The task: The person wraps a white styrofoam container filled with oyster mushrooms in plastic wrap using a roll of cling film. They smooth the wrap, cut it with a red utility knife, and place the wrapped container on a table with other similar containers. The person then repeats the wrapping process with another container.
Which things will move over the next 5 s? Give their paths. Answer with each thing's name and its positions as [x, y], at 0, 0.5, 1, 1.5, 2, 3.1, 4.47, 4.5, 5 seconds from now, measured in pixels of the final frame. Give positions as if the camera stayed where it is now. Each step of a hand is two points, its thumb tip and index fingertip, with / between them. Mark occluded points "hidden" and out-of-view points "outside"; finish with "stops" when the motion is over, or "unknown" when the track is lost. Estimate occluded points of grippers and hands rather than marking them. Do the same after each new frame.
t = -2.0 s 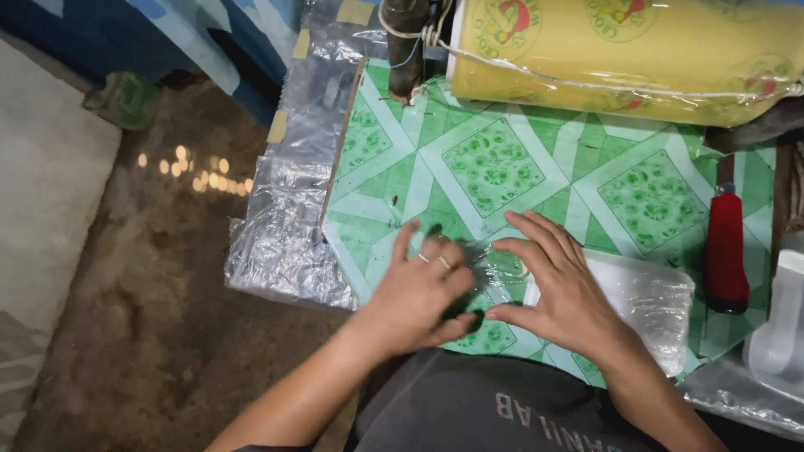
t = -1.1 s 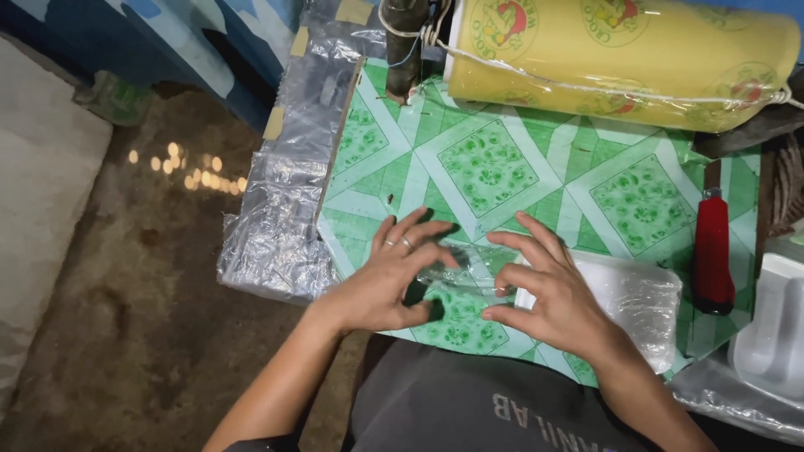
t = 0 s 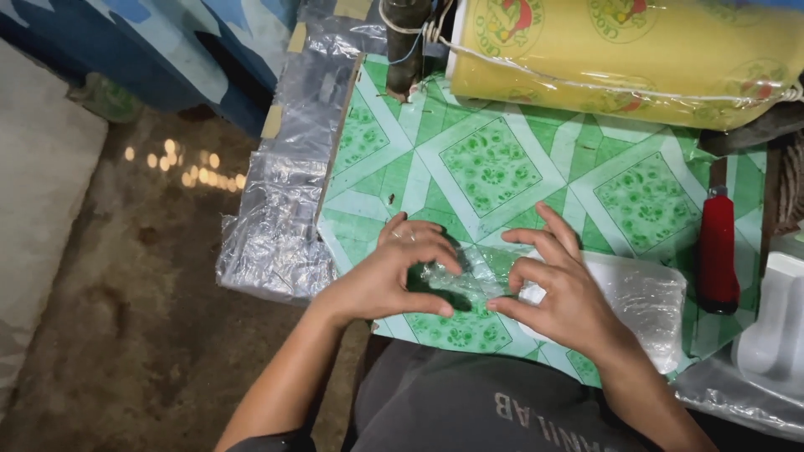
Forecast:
left hand: [455, 318]/[457, 278] [422, 267]/[398, 271] [397, 215]/[393, 214] [408, 245]/[401, 244] [387, 274]/[379, 263] [466, 315]/[451, 290] [446, 287]/[445, 287] [448, 283]/[448, 286] [437, 242]/[444, 267]
right hand: [489, 306]/[517, 294] [486, 316]/[502, 308] [483, 324]/[492, 308] [481, 322]/[489, 306] [481, 320]/[487, 303] [484, 318]/[494, 302] [488, 309]/[510, 296] [488, 309]/[511, 295] [519, 277]/[543, 285]

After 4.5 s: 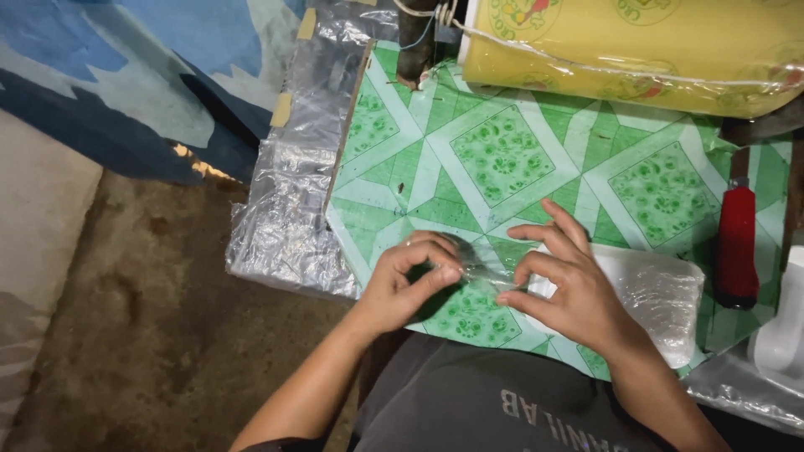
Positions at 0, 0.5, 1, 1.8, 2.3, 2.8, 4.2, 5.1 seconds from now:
left hand: [458, 273]/[457, 276] [446, 232]/[453, 257] [428, 242]/[436, 263] [431, 224]/[437, 249] [439, 228]/[436, 252] [442, 227]/[433, 257] [581, 279]/[564, 217] [620, 293]/[596, 210]
right hand: [497, 301]/[521, 287] [530, 269]/[553, 277] [558, 264]/[552, 278] [548, 251]/[575, 247] [611, 256]/[642, 215] [569, 323]/[639, 253] [658, 259]/[585, 231] [680, 295]/[590, 219]

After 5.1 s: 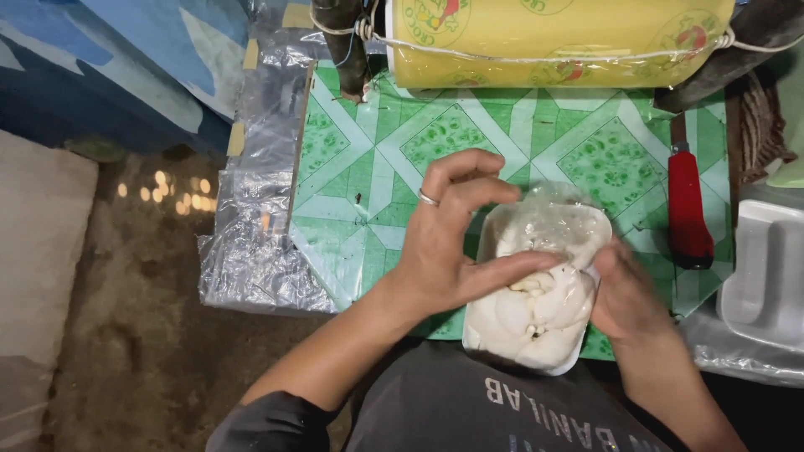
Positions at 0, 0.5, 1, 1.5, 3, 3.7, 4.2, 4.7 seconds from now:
white foam tray of mushrooms in cling film: [536, 288] [534, 294] [534, 292] [548, 293] [562, 300] [567, 306] [579, 312] [573, 299]
left hand: [552, 265]/[512, 190] [565, 28]/[578, 7] [653, 31]/[569, 81] [596, 199]/[552, 204] [624, 224]/[578, 230] [627, 213]/[583, 228] [637, 228]/[597, 242] [629, 193]/[605, 222]
right hand: [609, 260]/[534, 200] [549, 291]/[552, 226] [546, 282]/[549, 227] [574, 285]/[574, 231] [572, 315]/[566, 238] [645, 281]/[634, 236] [776, 213]/[767, 138] [773, 248]/[707, 224]

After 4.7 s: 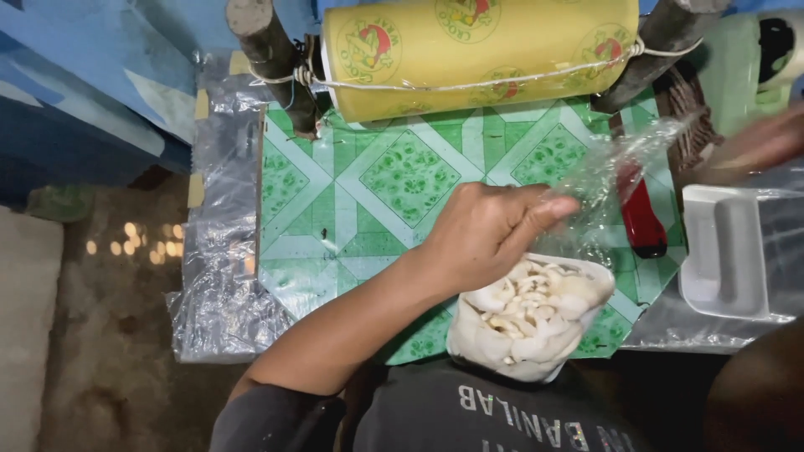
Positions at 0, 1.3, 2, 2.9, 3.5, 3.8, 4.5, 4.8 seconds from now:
white foam tray of mushrooms in cling film: [529, 315] [528, 321] [523, 310] [522, 317] [522, 316] [517, 320] [490, 255] [524, 246]
left hand: [563, 209]/[552, 233] [546, 179]/[553, 230] [526, 236]/[508, 254] [527, 253]/[543, 224] [534, 297]/[538, 270] [517, 330]/[533, 278] [496, 268]/[483, 230] [499, 262]/[495, 211]
right hand: [715, 231]/[656, 214] [587, 228]/[612, 177] [595, 236]/[519, 250] [545, 319]/[519, 256] [545, 341]/[515, 277] [554, 371]/[498, 291] [541, 343]/[496, 285] [607, 244]/[555, 206]

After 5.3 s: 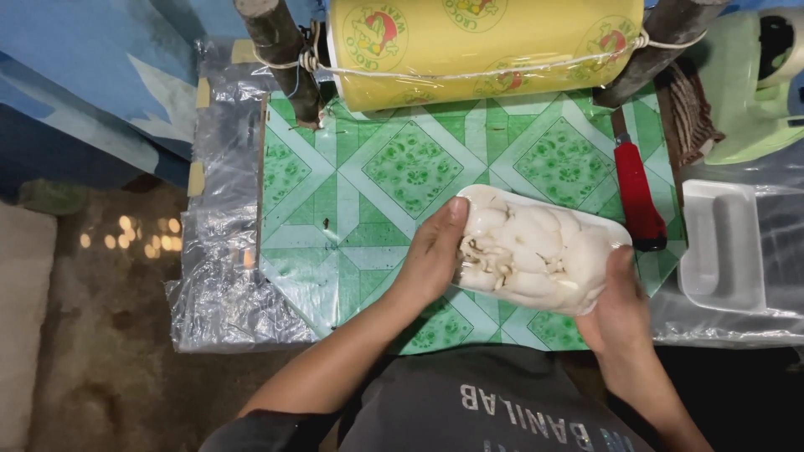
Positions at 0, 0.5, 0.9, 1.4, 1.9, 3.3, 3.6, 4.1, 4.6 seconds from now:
white foam tray of mushrooms in cling film: [538, 250] [547, 258] [537, 253] [531, 249] [544, 264] [532, 241] [533, 235] [530, 234] [533, 244]
left hand: [471, 196]/[496, 209] [457, 203]/[498, 222] [457, 198]/[493, 220] [452, 189]/[494, 217] [477, 233]/[507, 228] [439, 208]/[468, 175] [527, 280]/[520, 208] [547, 268]/[533, 204] [579, 263]/[564, 209]
right hand: [629, 243]/[577, 211] [649, 251]/[583, 214] [639, 232]/[564, 208] [632, 217]/[547, 200] [644, 272]/[575, 226] [650, 254]/[599, 207] [623, 249]/[620, 209] [589, 349]/[621, 317] outside

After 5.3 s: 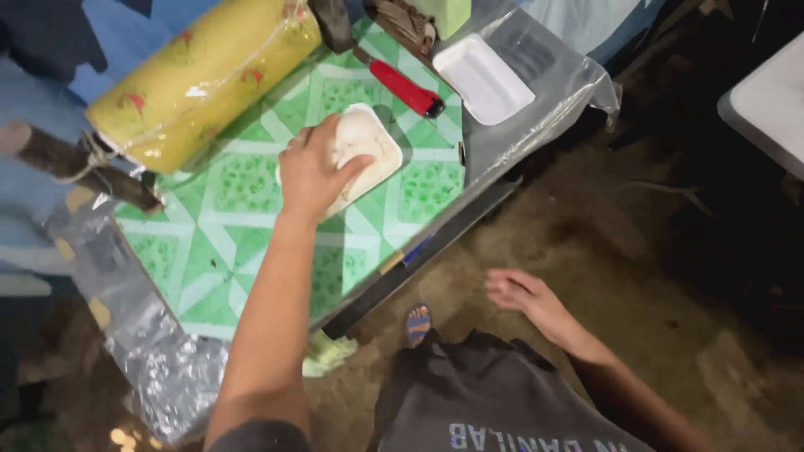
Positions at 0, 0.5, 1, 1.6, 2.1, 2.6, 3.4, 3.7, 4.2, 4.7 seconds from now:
white foam tray of mushrooms in cling film: [342, 159] [358, 178] [471, 231] [654, 339] [754, 436] [803, 368] outside outside outside outside
left hand: [369, 158]/[333, 115] [361, 160]/[327, 131] [477, 199]/[505, 246] [678, 315]/[631, 268] [757, 387]/[749, 418] [795, 323]/[778, 332] outside outside outside outside
right hand: [500, 281]/[489, 275] [445, 218]/[427, 207] [601, 209]/[602, 158] [734, 346]/[718, 310] outside outside/[803, 395] outside outside outside outside

